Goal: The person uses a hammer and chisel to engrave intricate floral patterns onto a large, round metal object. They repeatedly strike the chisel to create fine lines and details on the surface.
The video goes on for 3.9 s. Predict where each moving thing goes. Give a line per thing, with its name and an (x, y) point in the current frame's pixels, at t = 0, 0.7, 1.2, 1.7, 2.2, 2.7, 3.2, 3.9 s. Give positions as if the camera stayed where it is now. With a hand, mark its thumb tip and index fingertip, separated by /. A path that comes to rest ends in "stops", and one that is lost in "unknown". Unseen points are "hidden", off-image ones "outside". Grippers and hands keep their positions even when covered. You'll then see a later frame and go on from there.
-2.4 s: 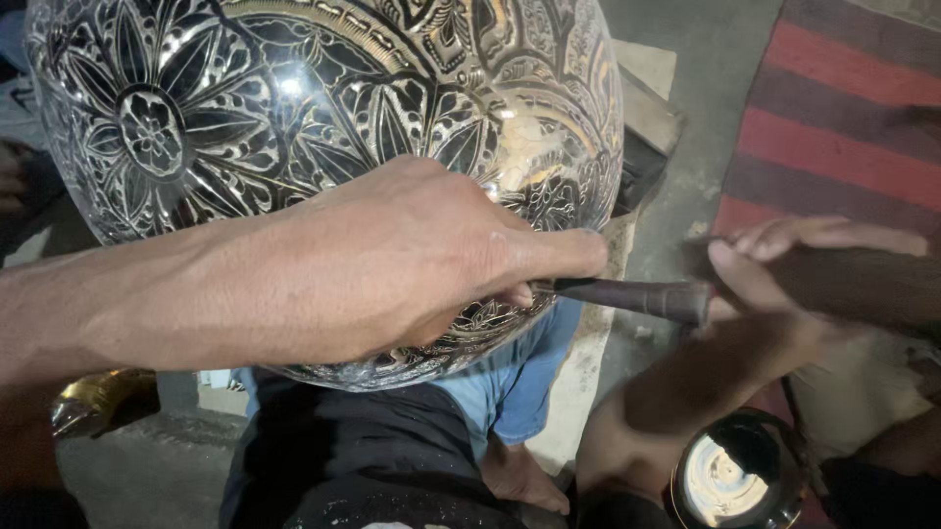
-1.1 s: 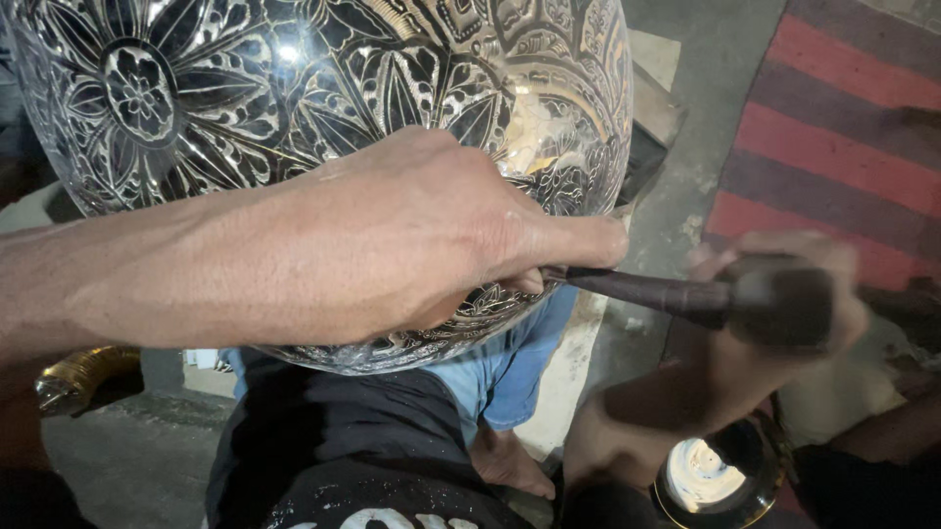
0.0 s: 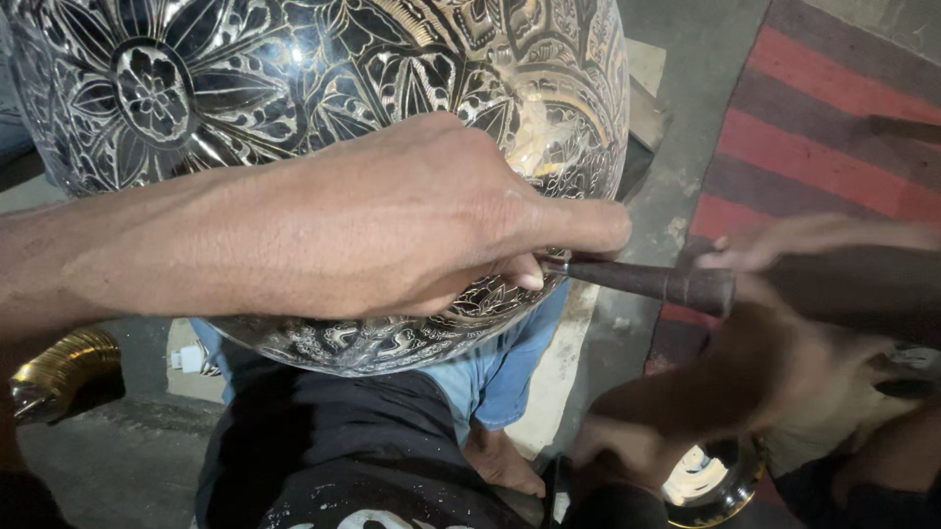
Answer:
large engraved round metal vessel: (321, 125) (318, 122) (316, 112) (306, 107) (303, 98) (303, 103) (305, 131) (305, 131)
dark steel chisel: (640, 281) (635, 281) (634, 288) (621, 297) (610, 299) (614, 285) (429, 282) (357, 355)
wooden mallet stick: (845, 289) (829, 283) (845, 309) (785, 286) (766, 308) (836, 298) (643, 260) (487, 143)
left hand: (487, 243)/(610, 229) (482, 249)/(601, 237) (489, 250)/(615, 245) (493, 251)/(609, 262) (493, 259)/(598, 268) (485, 245)/(584, 254) (453, 330)/(448, 285) (425, 342)/(393, 351)
right hand: (756, 270)/(797, 256) (700, 244)/(749, 239) (723, 259)/(776, 255) (686, 250)/(744, 240) (681, 264)/(713, 278) (705, 256)/(743, 257) (641, 296)/(671, 279) (748, 192)/(725, 175)

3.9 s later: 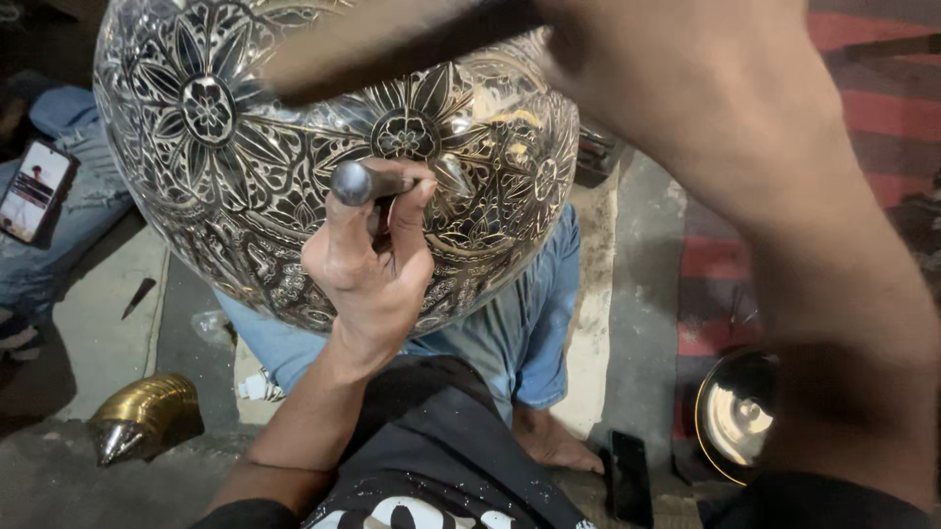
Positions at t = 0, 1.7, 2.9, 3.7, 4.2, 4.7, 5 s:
dark steel chisel: (375, 182) (365, 199) (352, 216) (399, 195) (395, 192) hidden hidden
wooden mallet stick: (426, 37) (363, 160) (389, 160) (393, 130) (439, 113) (408, 164) (406, 168)
left hand: (419, 183)/(393, 164) (396, 199)/(386, 192) (383, 213)/(361, 197) (406, 206)/(398, 174) (398, 211)/(397, 186) (399, 209)/(404, 186) (395, 212)/(396, 187)
right hand: (589, 25)/(570, 17) (485, 98)/(477, 80) (562, 154)/(546, 117) (565, 139)/(552, 86) (553, 139)/(533, 97) (539, 136)/(543, 107) (560, 145)/(557, 128)

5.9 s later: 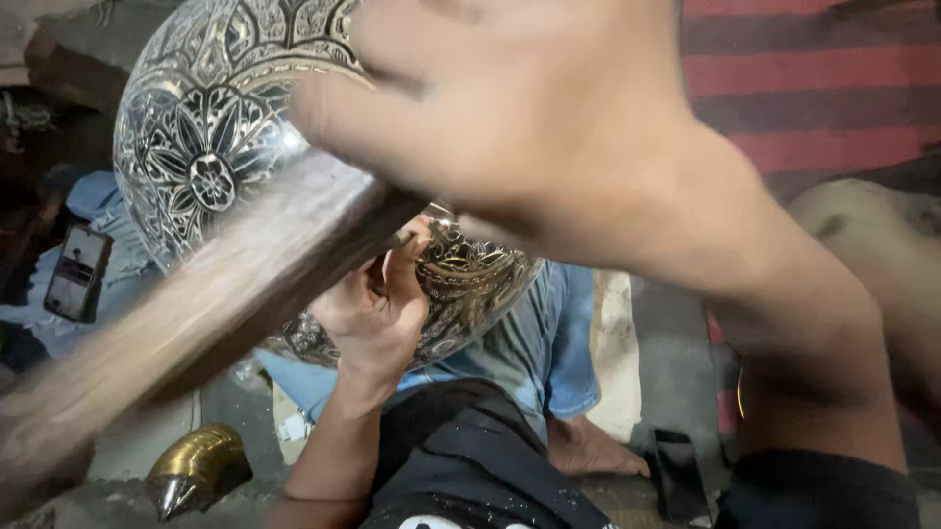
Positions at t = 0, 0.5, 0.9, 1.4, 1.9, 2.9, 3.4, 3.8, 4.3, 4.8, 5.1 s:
wooden mallet stick: (235, 279) (259, 235) (272, 222) (313, 251) (323, 221) (277, 328) (291, 342) (290, 313) (315, 328) (386, 242) (426, 267)
left hand: (411, 226)/(401, 214) (402, 241)/(387, 233) (407, 245)/(387, 218) (400, 249)/(389, 231) (405, 264)/(389, 240) (413, 282)/(392, 254) (404, 279)/(396, 260) (420, 276)/(402, 243) (411, 299)/(395, 270) (403, 274)/(371, 244) (412, 282)/(396, 260)
right hand: (422, 120)/(390, 91) (440, 125)/(410, 83) (502, 120)/(440, 48) (481, 123)/(440, 84) (496, 133)/(483, 117) (496, 163)/(474, 125) (467, 214)/(440, 150) (509, 207)/(470, 166) (484, 185)/(482, 156) (529, 164)/(523, 149) (576, 173)/(566, 159)

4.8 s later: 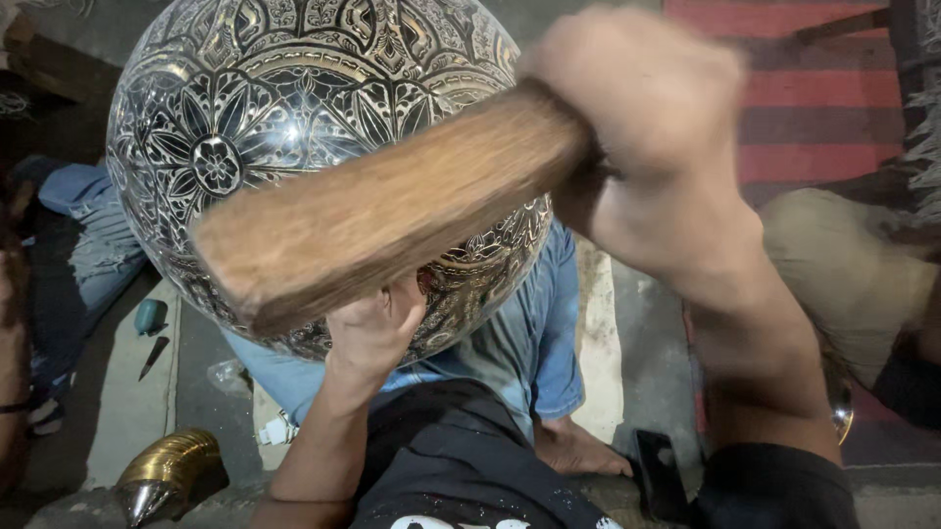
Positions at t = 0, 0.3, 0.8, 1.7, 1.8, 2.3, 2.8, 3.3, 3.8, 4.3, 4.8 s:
dark steel chisel: hidden hidden (422, 245) (424, 241) (424, 241) (488, 200) (550, 161) (596, 181) stops
wooden mallet stick: (412, 203) (442, 238) (507, 151) (439, 185) (451, 171) (533, 171) (604, 290) (603, 264) (809, 236) (808, 226) (770, 231)
left hand: (406, 257)/(380, 222) (417, 263)/(405, 237) (447, 236)/(430, 220) (415, 245)/(412, 215) (413, 247)/(417, 225) (413, 251)/(415, 226) (486, 200)/(519, 169) (511, 197)/(578, 167) (516, 186)/(572, 172) (513, 187)/(575, 164) (504, 183)/(585, 162)
right hand: (553, 129)/(550, 111) (590, 146)/(585, 128) (597, 176)/(589, 137) (553, 132)/(577, 118) (559, 140)/(584, 124) (633, 146)/(630, 123) (551, 279)/(581, 257) (578, 263)/(605, 234) (643, 224)/(672, 188) (658, 197)/(702, 155) (667, 172)/(731, 133)

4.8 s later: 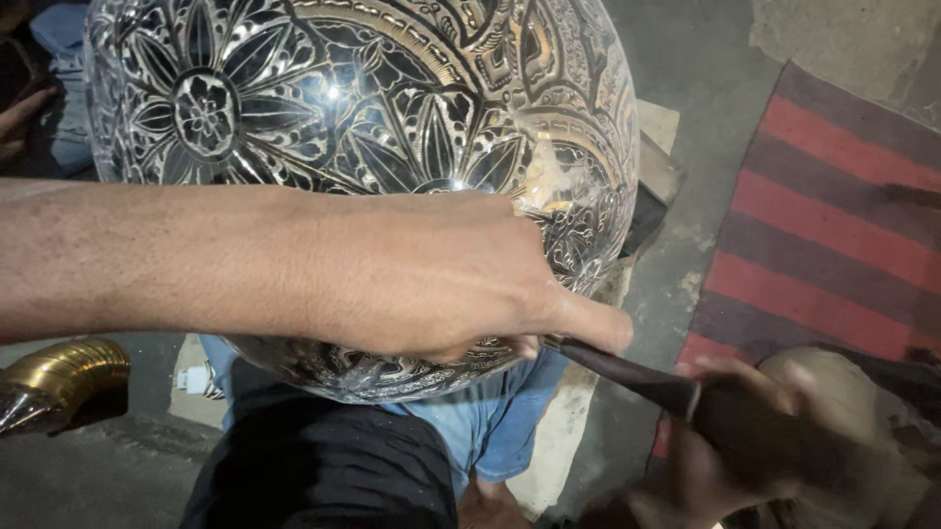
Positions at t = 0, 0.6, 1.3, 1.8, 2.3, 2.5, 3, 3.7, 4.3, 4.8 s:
dark steel chisel: (625, 373) (631, 381) (626, 389) (627, 387) (85, 311) outside (91, 303) hidden hidden hidden
wooden mallet stick: (779, 433) (819, 466) (769, 446) (822, 469) (589, 432) (559, 425) stops
left hand: (502, 322)/(618, 341) (500, 321)/(635, 344) (518, 336)/(652, 364) (531, 344)/(655, 369) (26, 182)/outside (7, 272)/outside (125, 257)/(88, 238) (197, 261)/(170, 265) (147, 199)/(124, 152) (28, 126)/(61, 63)
right hand: (711, 378)/(813, 372) (708, 379)/(810, 372) (676, 367)/(763, 366) (685, 380)/(739, 378) (554, 418)/(566, 407) (504, 403)/(523, 404) (608, 316)/(641, 307) (641, 176)/(637, 183) (704, 224)/(729, 201) (718, 316)/(746, 284)

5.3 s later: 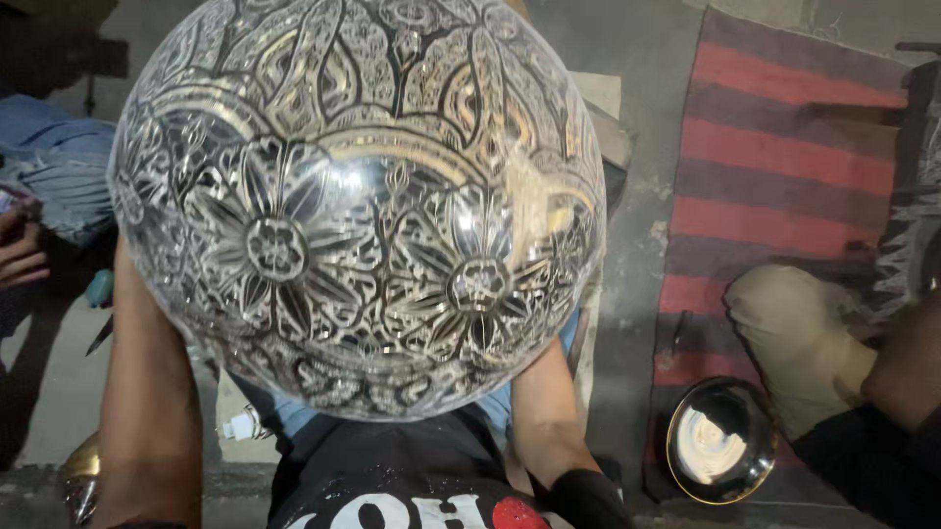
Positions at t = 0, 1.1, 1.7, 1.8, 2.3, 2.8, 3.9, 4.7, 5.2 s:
large engraved round metal vessel: (357, 206) (418, 226) (423, 248) stops
wooden mallet stick: hidden hidden (615, 365) (637, 355) (710, 227) (606, 185) (593, 76) (659, 59) (612, 136)
chisel with yellow band: hidden hidden (443, 272) (494, 277) (524, 274) (526, 269) (524, 257) (547, 256) (546, 262)
left hand: (194, 91)/(218, 107) (215, 129)/(222, 126) (484, 343)/(472, 285) (515, 340)/(510, 292) (527, 324)/(511, 277) (530, 320)/(511, 271) (518, 306)/(503, 271) (526, 311)/(522, 257) (533, 314)/(522, 265)
right hand: (515, 191)/(492, 176) (592, 265)/(574, 254) (606, 352)/(615, 354) (640, 348)/(641, 348) (694, 295)/(757, 244) (700, 250)/(677, 176) (758, 204)/(752, 93) (782, 216)/(770, 162) (767, 196)/(758, 139)

